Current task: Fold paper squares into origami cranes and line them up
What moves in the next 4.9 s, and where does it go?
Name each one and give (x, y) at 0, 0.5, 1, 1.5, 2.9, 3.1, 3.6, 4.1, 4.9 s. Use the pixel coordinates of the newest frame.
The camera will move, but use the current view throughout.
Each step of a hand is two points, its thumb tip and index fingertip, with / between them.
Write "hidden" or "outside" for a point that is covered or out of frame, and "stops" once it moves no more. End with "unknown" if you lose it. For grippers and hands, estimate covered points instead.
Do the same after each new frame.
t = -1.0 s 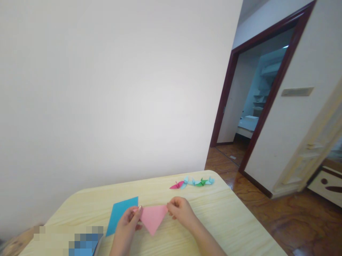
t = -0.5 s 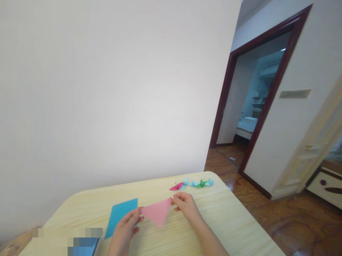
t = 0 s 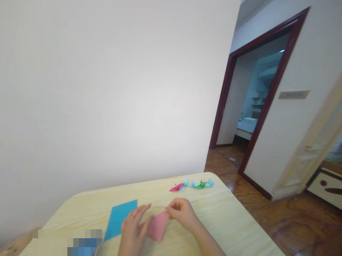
pink origami paper: (157, 225) (159, 230) (155, 221) (155, 215) (157, 226) (157, 224) (159, 224) (162, 217) (160, 216)
left hand: (150, 216)/(149, 208) (157, 219)/(157, 222) (153, 215)/(156, 214) (154, 215)/(155, 213) (155, 217)/(156, 223) (155, 216)/(156, 221) (159, 220)/(159, 219) stops
right hand: (165, 207)/(168, 211) (163, 211)/(162, 211) (162, 210)/(160, 211) (163, 208)/(163, 208) (166, 214)/(160, 216) (164, 214)/(159, 217) (163, 216)/(159, 214) (166, 209)/(164, 210) (164, 212)/(167, 215)

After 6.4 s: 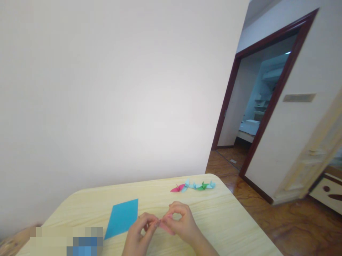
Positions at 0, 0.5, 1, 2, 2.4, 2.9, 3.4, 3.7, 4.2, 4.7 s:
pink origami paper: (167, 225) (162, 223) (162, 223) (159, 234) (156, 229) (155, 233) (153, 223) (158, 223) (156, 223) (152, 221)
left hand: (159, 220)/(158, 225) (156, 217)/(154, 223) (156, 217)/(152, 225) (158, 221)/(156, 228) (155, 218)/(152, 225) (159, 219)/(154, 228) (152, 213)/(152, 218) (152, 214)/(156, 212) (152, 212)/(156, 216) (149, 211)/(153, 213)
right hand: (163, 218)/(164, 222) (164, 211)/(165, 214) (161, 216)/(165, 221) (161, 230)/(164, 237) (163, 223)/(165, 233) (163, 224)/(169, 231) (163, 209)/(163, 214) (162, 209)/(161, 211) (162, 210)/(159, 207) (162, 220)/(158, 214)

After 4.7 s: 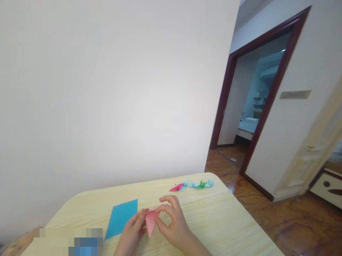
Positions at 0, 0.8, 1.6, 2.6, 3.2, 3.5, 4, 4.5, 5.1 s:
pink origami paper: (151, 220) (154, 221) (152, 216) (151, 215) (153, 216) (154, 216) (155, 216) (160, 223) (158, 220)
left hand: (147, 210)/(152, 212) (149, 211)/(153, 210) (147, 212)/(150, 211) (149, 212)/(148, 210) (153, 214)/(152, 215) (152, 214)/(152, 215) (151, 214)/(151, 214) (158, 217)/(157, 219) (155, 215)/(155, 219)
right hand: (160, 218)/(156, 213) (157, 221)/(155, 220) (154, 220)/(160, 197) (157, 209)/(155, 209) (158, 207)/(158, 206) (158, 208)/(157, 206) (161, 206)/(160, 208) (156, 216)/(158, 214) (165, 204)/(164, 205)

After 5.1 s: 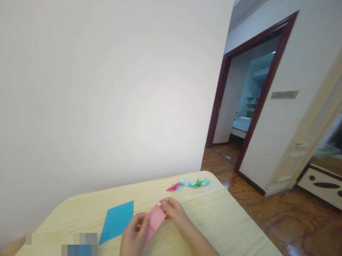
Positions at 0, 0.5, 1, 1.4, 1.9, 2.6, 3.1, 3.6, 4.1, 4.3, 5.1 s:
pink origami paper: (155, 220) (155, 221) (153, 218) (157, 217) (153, 218) (154, 216) (154, 218) (154, 217) (155, 212) (155, 216) (156, 218)
left hand: (152, 216)/(151, 220) (154, 217)/(153, 221) (149, 216)/(147, 218) (148, 216)/(148, 210) (150, 217)/(150, 219) (152, 217)/(152, 222) (153, 217)/(153, 220) stops
right hand: (162, 204)/(160, 205) (154, 224)/(157, 213) (153, 221)/(157, 210) (158, 217)/(158, 208) (160, 205)/(161, 205) (159, 216)/(160, 206) (158, 215)/(160, 211) (158, 218)/(156, 213) (155, 220)/(151, 217) (156, 217)/(153, 217) (158, 217)/(151, 216)

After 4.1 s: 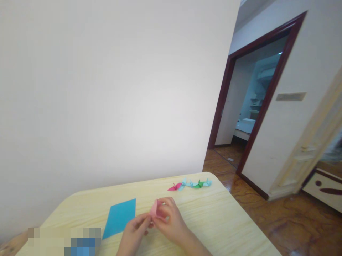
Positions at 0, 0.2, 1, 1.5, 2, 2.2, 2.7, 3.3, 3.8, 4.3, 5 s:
pink origami paper: (157, 211) (157, 215) (158, 217) (156, 216) (154, 209) (153, 208) (152, 209) (153, 210) (152, 212) (156, 213) (150, 211)
left hand: (154, 216)/(155, 220) (153, 215)/(154, 217) (155, 216)/(156, 218) (153, 215)/(157, 214) (149, 212)/(152, 206) (148, 212)/(150, 205) (146, 210)/(149, 204) (148, 210)/(152, 205) (149, 211)/(153, 207) (153, 214)/(155, 208) (147, 210)/(148, 208)
right hand: (157, 219)/(153, 215) (158, 216)/(155, 216) (160, 216)/(153, 215) (161, 220)/(154, 219) (156, 220)/(151, 213) (155, 218)/(150, 212) (153, 219)/(153, 221) (152, 219)/(151, 213) (157, 212)/(158, 213) (158, 206)/(160, 207) (155, 213)/(157, 206)

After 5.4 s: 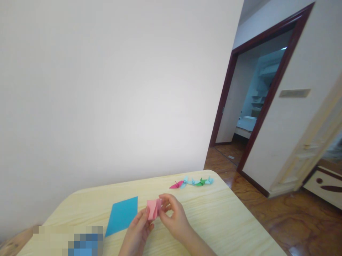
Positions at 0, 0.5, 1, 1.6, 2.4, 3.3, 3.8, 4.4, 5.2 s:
pink origami paper: (153, 209) (156, 212) (154, 211) (156, 210) (158, 215) (156, 214) (156, 220) (156, 220) (153, 218)
left hand: (150, 209)/(152, 208) (152, 210)/(154, 209) (152, 210)/(151, 210) (154, 212)/(153, 208) (159, 214)/(156, 214) (156, 212)/(156, 217) (157, 213)/(157, 216) (157, 214)/(158, 214) (152, 210)/(151, 212)
right hand: (160, 211)/(159, 199) (159, 212)/(159, 209) (158, 207)/(161, 206) (158, 210)/(157, 209) (160, 205)/(160, 210) (158, 211)/(157, 214) (158, 215)/(157, 220) (158, 217)/(157, 221) (154, 218)/(158, 222)

